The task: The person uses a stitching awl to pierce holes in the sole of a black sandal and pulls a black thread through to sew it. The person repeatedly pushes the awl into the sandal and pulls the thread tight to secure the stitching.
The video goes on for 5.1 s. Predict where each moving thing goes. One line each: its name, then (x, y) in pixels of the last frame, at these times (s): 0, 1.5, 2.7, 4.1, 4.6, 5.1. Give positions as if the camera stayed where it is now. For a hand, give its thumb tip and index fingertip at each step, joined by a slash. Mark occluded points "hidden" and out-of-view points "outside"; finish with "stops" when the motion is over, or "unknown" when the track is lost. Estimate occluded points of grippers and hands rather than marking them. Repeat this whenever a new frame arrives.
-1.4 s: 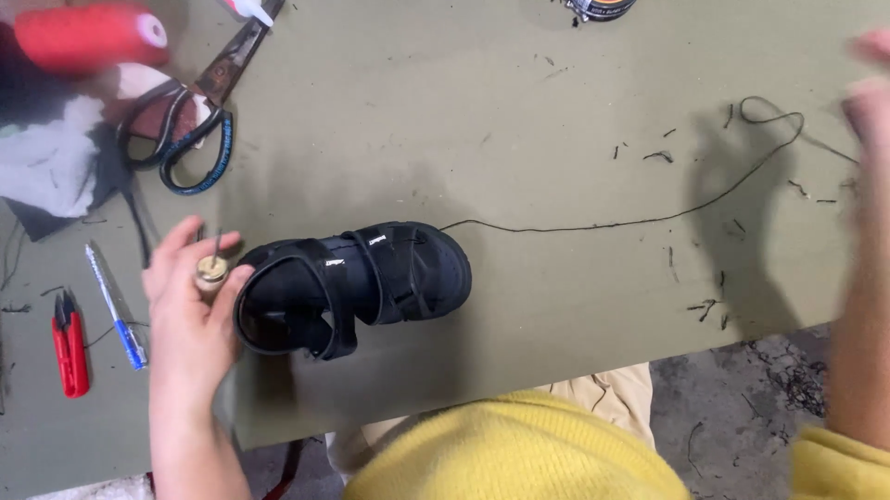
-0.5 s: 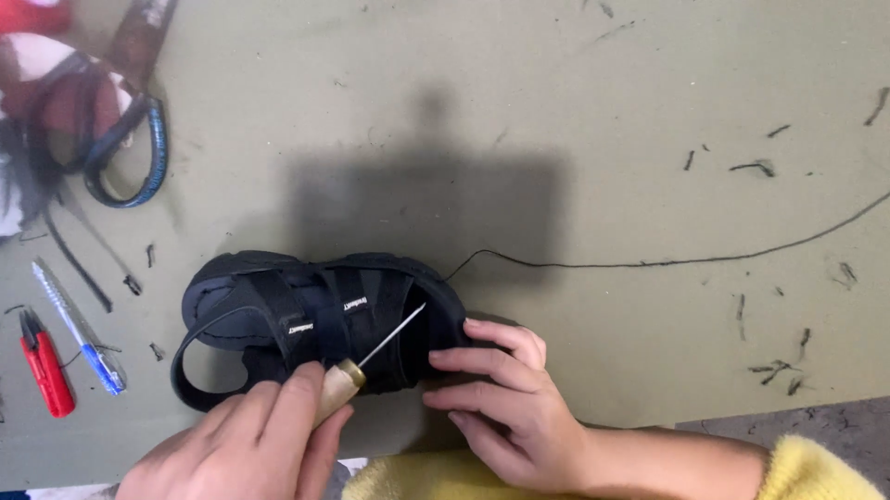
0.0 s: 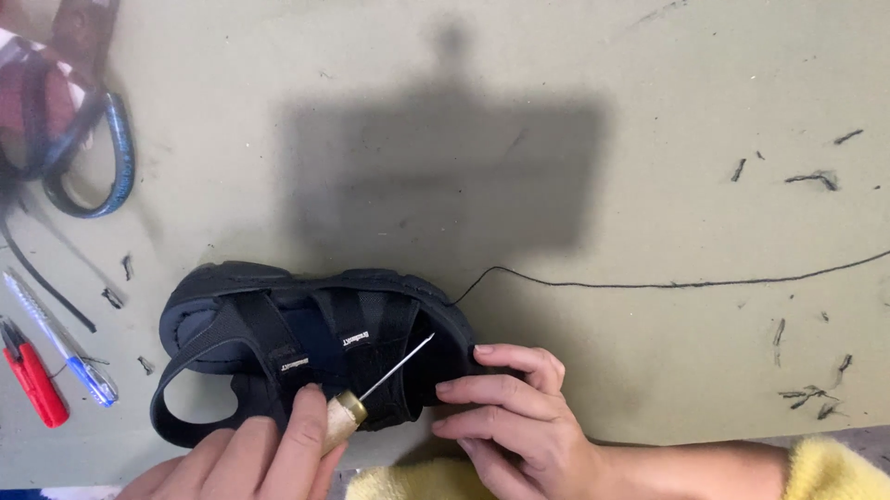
black sandal: (320, 344) (296, 357) (298, 355) (304, 386) (314, 381) (331, 357)
wooden-handled stitching awl: (348, 410) (383, 407) (382, 399) (359, 436) (376, 423) (395, 388)
left hand: (339, 428)/(308, 386) (397, 416)/(346, 397) (392, 416)/(350, 390) (342, 477)/(343, 409) (381, 451)/(344, 394) (403, 425)/(361, 366)
right hand: (460, 426)/(443, 432) (456, 429)/(450, 438) (446, 443)/(455, 455) (430, 414)/(474, 423) (442, 401)/(506, 428) (507, 436)/(480, 345)

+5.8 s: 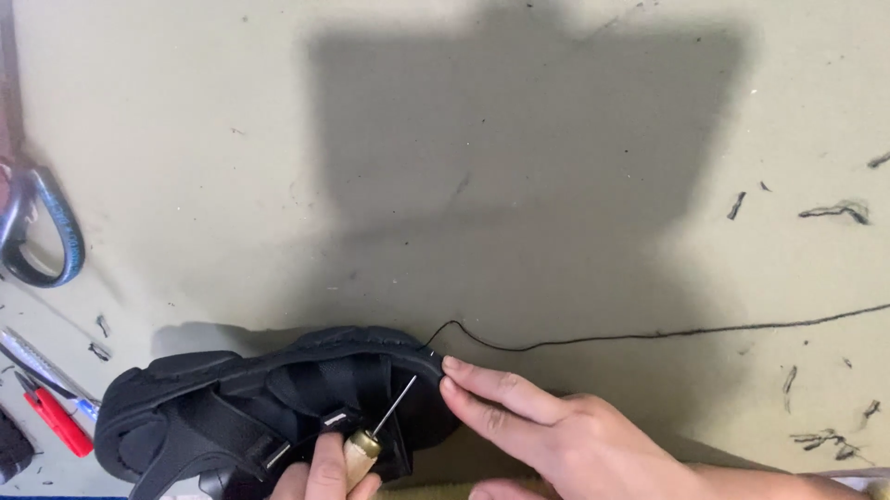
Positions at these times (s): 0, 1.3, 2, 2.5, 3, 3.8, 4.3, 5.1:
black sandal: (275, 406) (289, 426) (266, 499) (288, 464) (292, 463) outside outside outside
wooden-handled stitching awl: (363, 446) (362, 482) outside (369, 481) (384, 461) outside outside outside
long black thread: (661, 335) (661, 335) (661, 335) (661, 335) (661, 335) (836, 387) (879, 394) (696, 208)
left hand: (375, 465)/(335, 433) (362, 493)/(329, 457) outside outside outside outside outside outside
right hand: (476, 491)/(447, 384) outside/(425, 423) outside/(342, 465) (396, 496)/(380, 451) (400, 491)/(392, 459) outside outside unknown

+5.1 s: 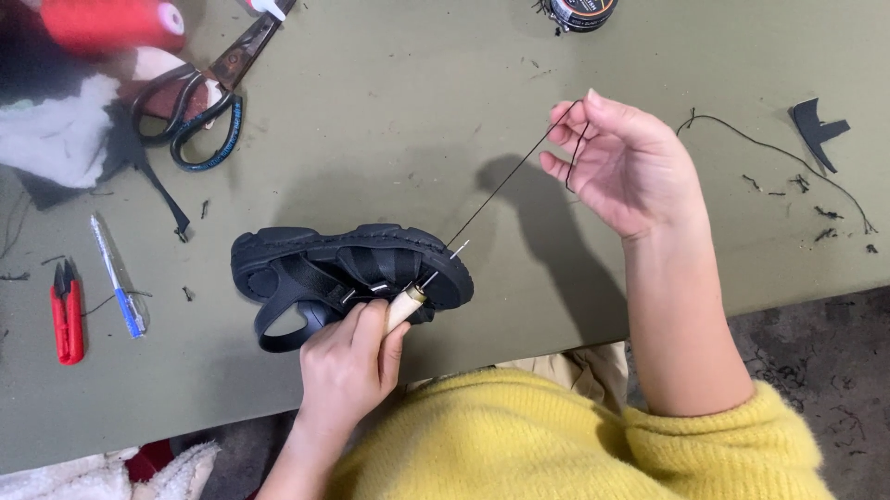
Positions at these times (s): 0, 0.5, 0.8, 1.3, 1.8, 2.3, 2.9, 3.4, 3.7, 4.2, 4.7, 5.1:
black sandal: (350, 272) (352, 270) (350, 272) (348, 271) (348, 271) (350, 269) (351, 268) (353, 266) (354, 241) (365, 225) (368, 234) (369, 233)
wooden-handled stitching awl: (412, 296) (414, 294) (413, 295) (412, 294) (413, 295) (414, 293) (414, 293) (415, 289) (415, 253) (423, 243) (431, 250) (421, 243)
long black thread: (577, 103) (649, 178) (630, 184) (630, 183) (629, 182) (628, 181) (628, 182) (627, 182) (634, 180) stops
left hand: (399, 325)/(382, 316) (401, 321)/(384, 315) (399, 322)/(383, 320) (399, 322)/(382, 319) (399, 321)/(382, 319) (400, 319)/(382, 319) (401, 320)/(384, 317) (402, 317)/(386, 311) (412, 286)/(395, 274) (421, 274)/(398, 268) (420, 283)/(423, 313) (421, 288)/(387, 292)
right hand: (587, 100)/(582, 118) (568, 97)/(559, 112) (470, 195)/(460, 196) (473, 241)/(461, 238) (490, 225)/(483, 206) (481, 227)/(488, 215) (487, 246)/(491, 219) (501, 246)/(480, 242) (460, 236)/(467, 199) (460, 223)/(479, 196) (462, 222)/(472, 204) (458, 211)/(467, 198)

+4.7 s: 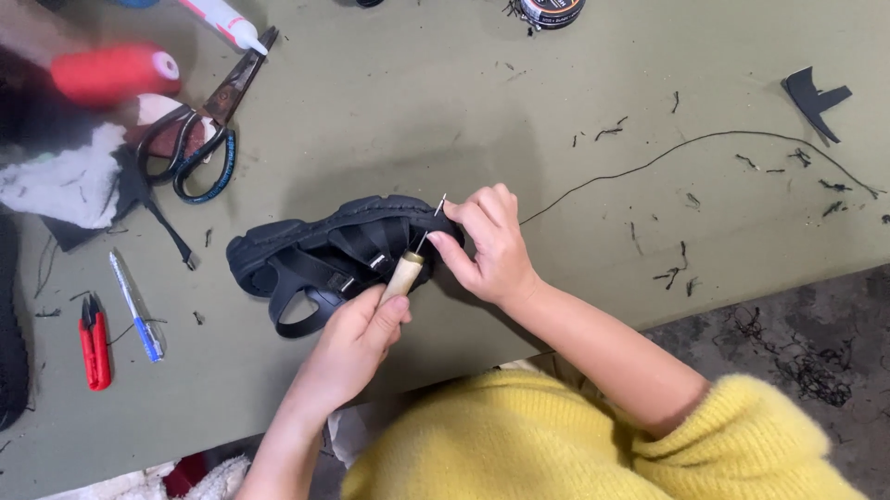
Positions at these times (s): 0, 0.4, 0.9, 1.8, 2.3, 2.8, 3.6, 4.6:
wooden-handled stitching awl: (410, 262) (402, 256) (397, 262) (395, 270) (392, 271) (389, 276) (394, 284) (392, 288)
long black thread: (626, 172) (622, 174) (613, 174) (604, 173) (604, 176) (596, 173) (598, 174) (605, 173)
left hand: (400, 295)/(407, 324) (405, 300)/(374, 306) (373, 296)/(391, 325) (379, 308)/(384, 339) (370, 305)/(388, 339) (387, 319)/(381, 341) (370, 321)/(395, 354) (361, 322)/(387, 361)
right hand: (434, 234)/(444, 215) (430, 223)/(440, 209) (426, 227)/(435, 208) (424, 221)/(437, 216) (419, 216)/(445, 221) stops

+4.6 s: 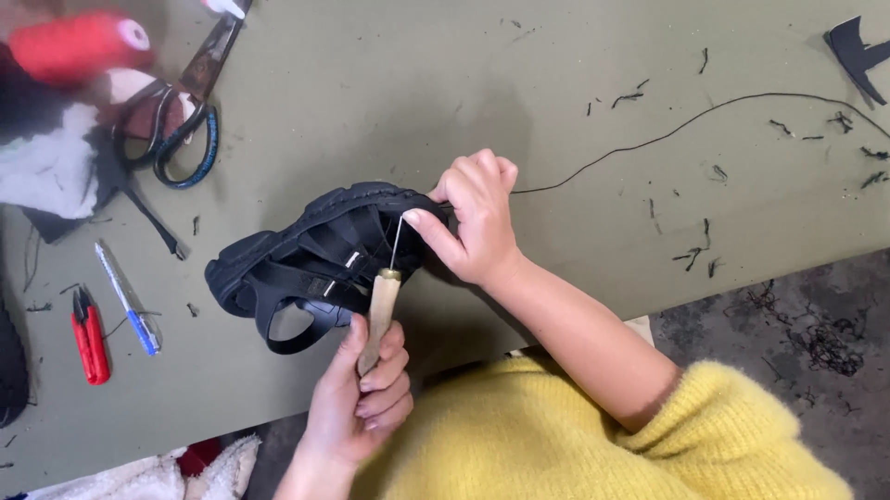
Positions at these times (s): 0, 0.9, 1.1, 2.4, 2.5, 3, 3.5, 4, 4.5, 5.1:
black sandal: (328, 257) (331, 260) (332, 260) (322, 240) (323, 239) (323, 244) (320, 243) (318, 244) (310, 245) (307, 250)
wooden-handled stitching awl: (388, 281) (387, 286) (387, 288) (371, 308) (372, 307) (376, 310) (374, 314) (376, 316) (381, 315) (387, 312)
long black thread: (626, 149) (631, 150) (634, 151) (599, 141) (600, 141) (600, 142) (592, 145) (589, 145) (582, 145) (577, 148)
left hand: (355, 319)/(385, 359) (377, 333)/(388, 361) (360, 327)/(395, 362) (373, 358)/(382, 376) (375, 359)/(382, 376) (377, 362)/(387, 374) (374, 365)/(387, 377) (377, 366)/(390, 378) (381, 366)/(395, 380) (388, 361)/(409, 376)
right hand: (411, 209)/(443, 211) (414, 213)/(444, 216) (414, 214)/(446, 215) (406, 218)/(441, 210) (407, 217)/(441, 209) (410, 223)/(402, 204) (397, 226)/(399, 228) (393, 232)/(392, 232) (396, 239)/(401, 239) (390, 234)/(393, 232)

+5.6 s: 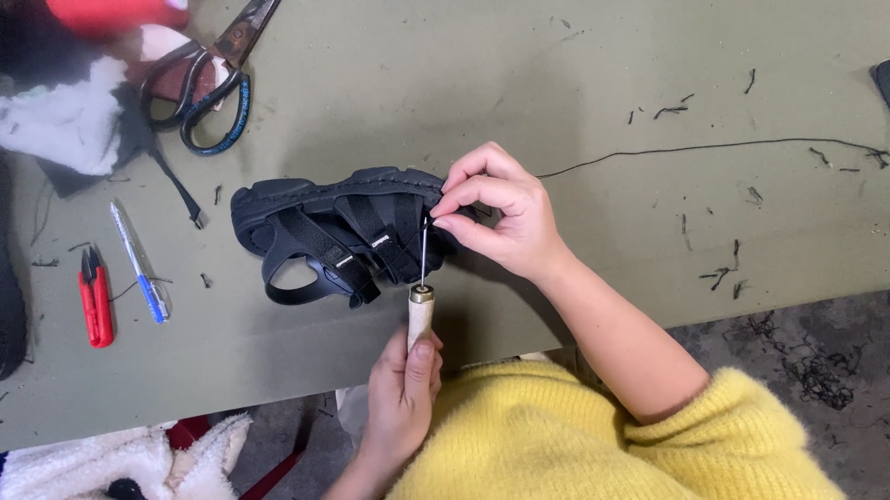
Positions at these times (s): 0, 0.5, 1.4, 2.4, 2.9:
wooden-handled stitching awl: (421, 296) (425, 301) (167, 391) (319, 131) (313, 130)
long black thread: (636, 153) (636, 153) (639, 150) (609, 148) (583, 178)
left hand: (424, 343)/(442, 354) (425, 345)/(430, 361) (267, 369)/(281, 357) (331, 173)/(308, 190) (322, 175)/(304, 193)
right hand: (435, 213)/(438, 215) (441, 209)/(439, 212) (442, 213)/(437, 210) (468, 251)/(455, 211) (457, 207)/(451, 203)

